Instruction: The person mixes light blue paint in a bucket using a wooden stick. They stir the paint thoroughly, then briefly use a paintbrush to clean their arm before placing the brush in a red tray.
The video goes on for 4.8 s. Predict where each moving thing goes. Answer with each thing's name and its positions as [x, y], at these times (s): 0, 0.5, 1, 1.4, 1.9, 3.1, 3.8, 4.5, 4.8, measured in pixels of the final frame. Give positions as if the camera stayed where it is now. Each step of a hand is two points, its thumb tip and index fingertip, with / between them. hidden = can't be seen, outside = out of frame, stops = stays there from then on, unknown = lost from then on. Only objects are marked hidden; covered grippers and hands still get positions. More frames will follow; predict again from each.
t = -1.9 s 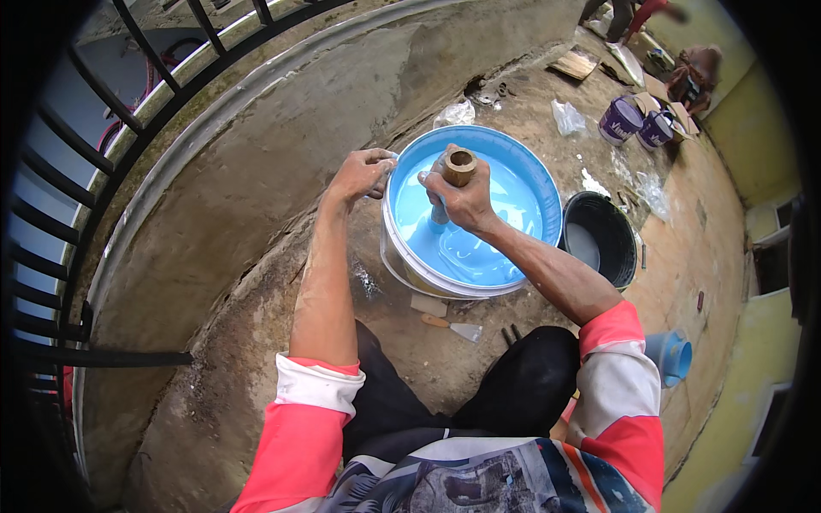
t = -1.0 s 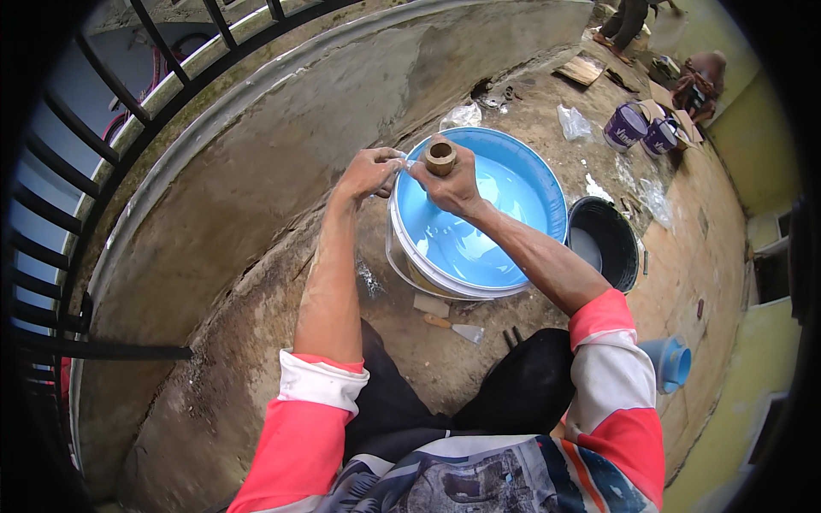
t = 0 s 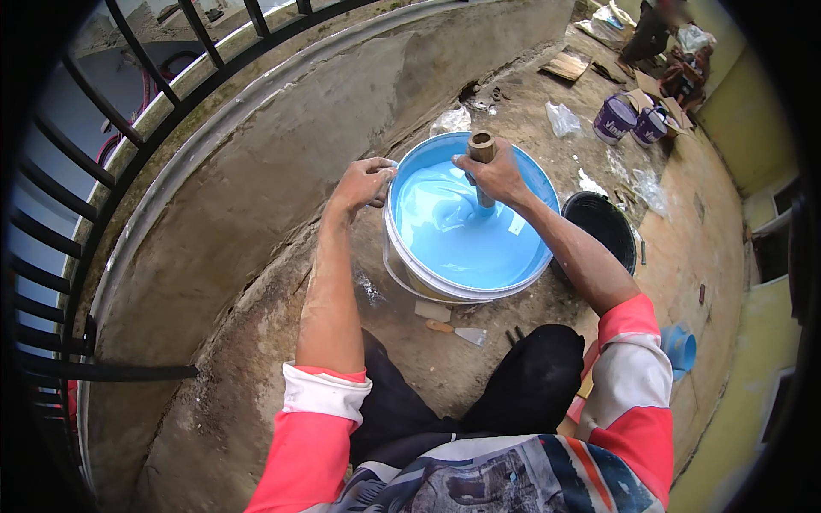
wooden stirring stick: [485, 177] [535, 189] [612, 141] [628, 130] [625, 132] [544, 135] [464, 203] [479, 213] [425, 191]
left hand: [396, 171]/[398, 169] [380, 161]/[377, 158] [372, 164]/[372, 160] [377, 181]/[376, 184] [361, 211]/[361, 220] [384, 161]/[387, 181] [387, 168]/[390, 185] stops
right hand: [453, 162]/[465, 163] [617, 120]/[615, 134] unknown

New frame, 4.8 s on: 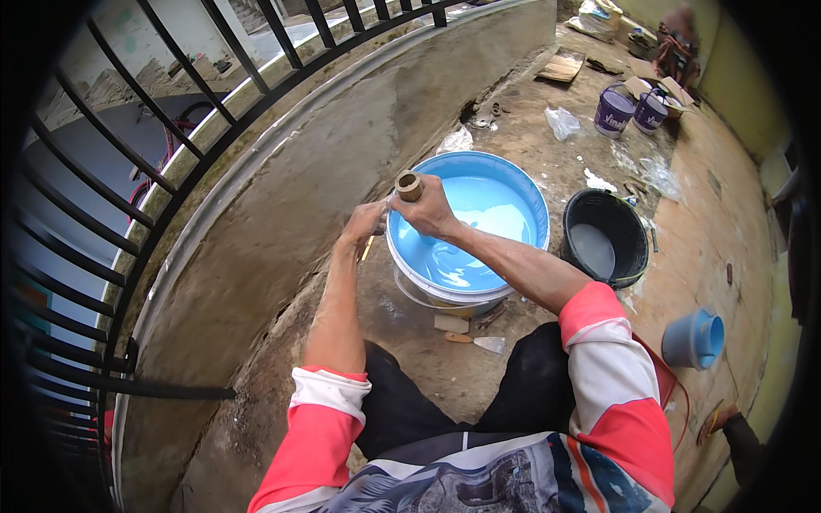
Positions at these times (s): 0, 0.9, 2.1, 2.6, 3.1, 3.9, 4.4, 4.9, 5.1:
wooden stirring stick: [417, 212] [463, 210] [453, 175] [470, 185] [467, 199] [468, 196] [456, 201] [457, 186] [452, 193]
right hand: [393, 200]/[400, 195] [444, 184]/[455, 186] [432, 153]/[440, 157] [444, 162]/[453, 166] [445, 173]/[455, 176] [443, 173]/[452, 175] [443, 171]/[450, 175] [437, 165]/[446, 169] [435, 174]/[445, 176]

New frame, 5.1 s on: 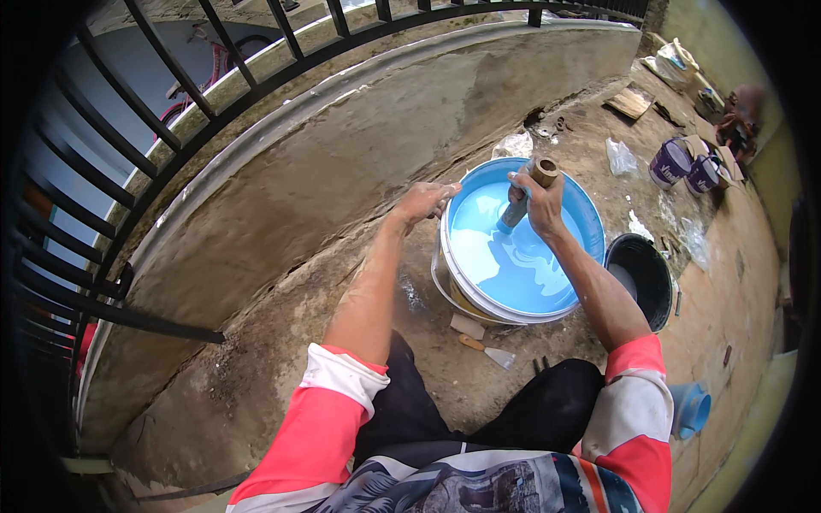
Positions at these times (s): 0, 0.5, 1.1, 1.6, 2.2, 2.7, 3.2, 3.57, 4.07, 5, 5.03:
wooden stirring stick: [523, 201] [596, 210] [669, 173] [660, 172] [658, 162] [654, 162] [651, 159] [656, 157] [564, 153] [522, 173] [521, 172]
right hand: [512, 176]/[521, 182] [629, 149]/[631, 156] unknown

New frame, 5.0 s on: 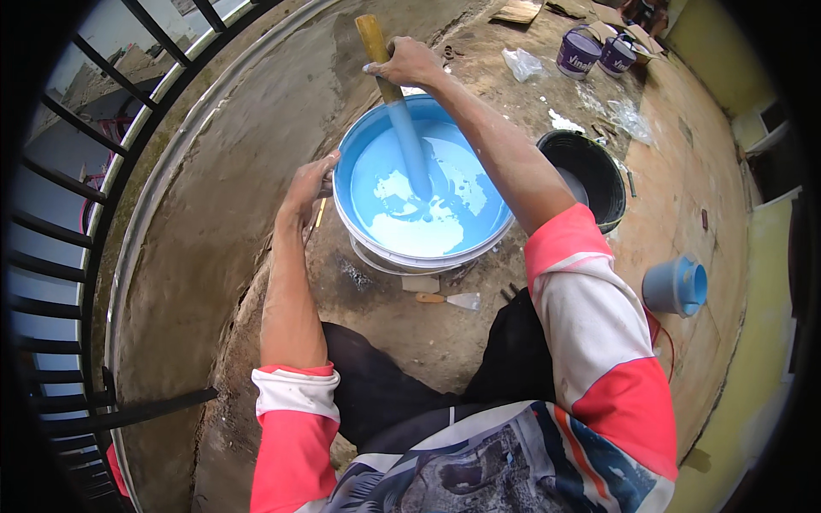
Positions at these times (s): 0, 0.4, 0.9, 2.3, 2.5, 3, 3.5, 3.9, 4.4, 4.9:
wooden stirring stick: [396, 109] [370, 127] stops
wide paintbrush with red-tipped handle: [604, 332] [604, 332] [604, 332] [646, 318] [684, 255] [609, 177] [606, 166] [603, 186] [611, 168] [619, 146]
left hand: [336, 150]/[344, 167] [336, 144]/[345, 162] [306, 90]/[311, 98] [261, 173]/[268, 179] [271, 182]/[278, 184] [277, 217]/[279, 220] [280, 227]/[279, 230] [283, 226]/[284, 228] [296, 203]/[295, 207] [332, 151]/[334, 154]
right hand: [367, 70]/[392, 56] [404, 74]/[418, 66] [616, 193]/[611, 192] [652, 314]/[649, 322] [688, 257]/[688, 261] [607, 174]/[615, 177] [604, 161]/[610, 161] [598, 178]/[605, 181] [606, 155]/[609, 160] [624, 143]/[624, 146]

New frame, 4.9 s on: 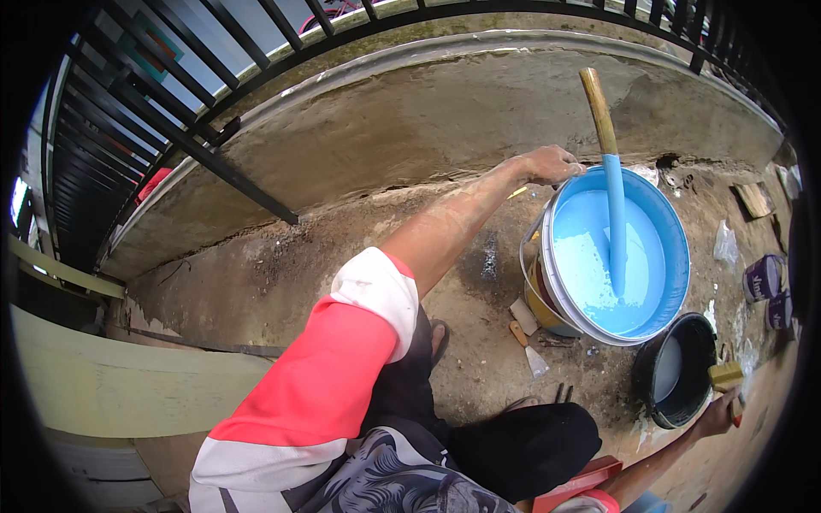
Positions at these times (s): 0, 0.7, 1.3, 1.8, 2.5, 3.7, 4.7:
wide paintbrush with red-tipped handle: [729, 386] [665, 230] [624, 229] [673, 220] [693, 254] [496, 75] [367, 135]
left hand: [587, 171]/[582, 173] [577, 177]/[576, 168] [475, 196]/[473, 180] [469, 192]/[470, 174] [468, 189]/[469, 169] [469, 225]/[463, 219] [407, 201]/[411, 182]
right hand: [732, 388]/[729, 391] [663, 209]/[668, 211] [620, 219]/[629, 222] [675, 225]/[682, 228] [721, 278]/[713, 267] [527, 97]/[535, 76] [365, 139]/[366, 127]

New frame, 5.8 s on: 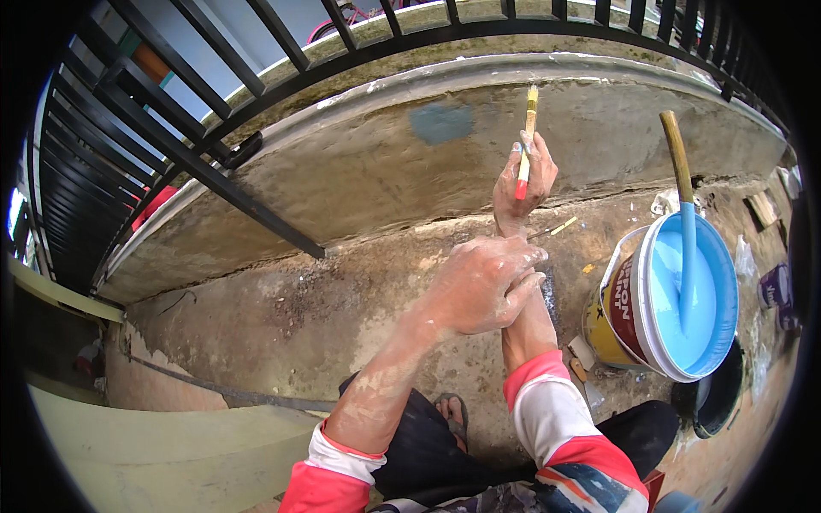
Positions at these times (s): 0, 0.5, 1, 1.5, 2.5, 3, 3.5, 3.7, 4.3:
wide paintbrush with red-tipped handle: [527, 141] [469, 201] [463, 177] [401, 207] [495, 249] [588, 188] hidden hidden [595, 503]
left hand: [534, 280]/[538, 259] [558, 288]/[559, 266] [554, 290]/[556, 271] [552, 292]/[553, 270] [587, 310]/[587, 293] [496, 165]/[495, 164] [499, 242]/[502, 233] [503, 252]/[501, 247] [616, 164]/[612, 154]
right hand: [510, 148]/[517, 133] [493, 213]/[491, 198] [466, 189]/[465, 177] [416, 217]/[407, 208] [501, 242]/[494, 235] [587, 174]/[584, 168] unknown

